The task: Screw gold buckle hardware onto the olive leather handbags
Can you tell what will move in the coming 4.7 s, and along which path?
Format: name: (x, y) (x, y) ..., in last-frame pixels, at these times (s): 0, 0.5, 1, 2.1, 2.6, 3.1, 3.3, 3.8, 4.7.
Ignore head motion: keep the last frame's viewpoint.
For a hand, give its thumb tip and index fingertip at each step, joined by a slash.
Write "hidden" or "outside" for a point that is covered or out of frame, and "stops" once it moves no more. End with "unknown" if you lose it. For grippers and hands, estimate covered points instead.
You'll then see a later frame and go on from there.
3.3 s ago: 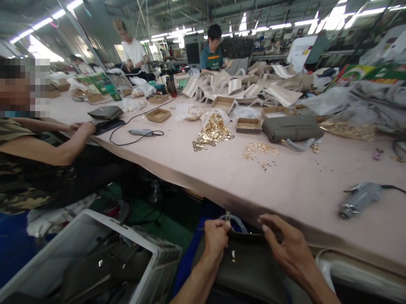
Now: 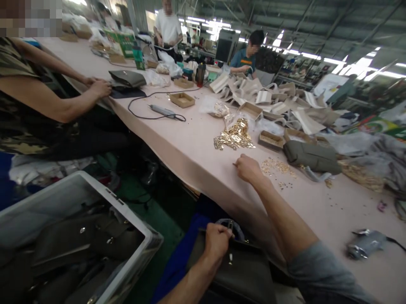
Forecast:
olive leather handbag: (235, 270) (238, 270) (237, 265) (237, 266) (242, 270) stops
small gold buckle plate: (235, 165) (236, 163) (245, 225) (237, 227) (241, 229) stops
left hand: (230, 231)/(234, 234) (236, 229)/(236, 235) (237, 229)/(238, 240) (242, 231)/(243, 238) (241, 235)/(242, 242) (243, 236)/(243, 241) (241, 236)/(244, 238) (237, 237)/(240, 237) (239, 235)/(244, 240)
right hand: (239, 166)/(237, 167) (238, 165)/(237, 164) (248, 223)/(244, 217) (239, 223)/(237, 223) (246, 232)/(236, 224) (249, 235)/(241, 231) (249, 235)/(240, 229) (247, 236)/(239, 228) (245, 229)/(238, 229)

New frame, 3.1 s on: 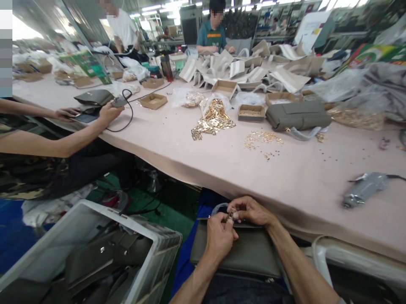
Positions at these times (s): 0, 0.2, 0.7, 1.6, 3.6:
right hand: (235, 218)/(230, 215) (235, 217)/(228, 213) (235, 218)/(229, 213) (232, 212)/(228, 213) (361, 176)/(377, 182)

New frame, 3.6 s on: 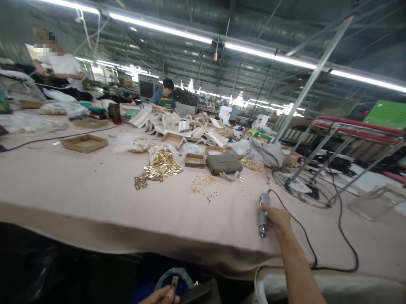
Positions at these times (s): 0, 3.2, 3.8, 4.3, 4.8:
gray corded electric screwdriver: (264, 214) (237, 188) (236, 188) (240, 202) (224, 246)
small gold buckle plate: hidden hidden hidden (176, 280) (177, 290)
right hand: (262, 206)/(269, 209) (236, 178)/(240, 183) (235, 179)/(240, 183) (235, 195)/(239, 195) (210, 237)/(218, 233)

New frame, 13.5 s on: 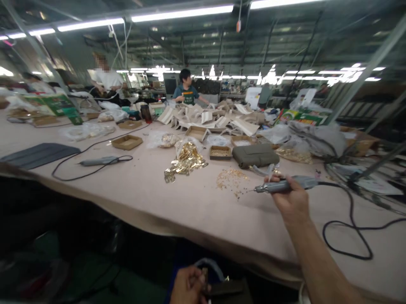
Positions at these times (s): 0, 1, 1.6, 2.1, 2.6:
olive leather handbag: (225, 293) outside outside outside outside
gray corded electric screwdriver: (287, 185) (233, 266) (220, 278) (218, 294) outside
small gold buckle plate: (204, 273) (200, 286) (201, 285) hidden hidden
left hand: (212, 270)/(206, 281) (201, 288)/(200, 296) (203, 290)/(202, 299) (205, 291)/(203, 291) (207, 293)/outside
right hand: (286, 178)/(287, 177) (220, 261)/(223, 252) (204, 280)/(205, 272) unknown

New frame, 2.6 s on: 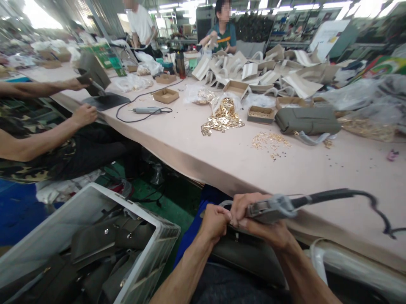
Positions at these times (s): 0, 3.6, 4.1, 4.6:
olive leather handbag: (307, 121) (343, 111) (266, 238) (245, 247)
gray corded electric screwdriver: (266, 210) outside stops
right hand: (242, 223)/(243, 224) outside (266, 184)/(260, 182) (240, 187)/(247, 195)

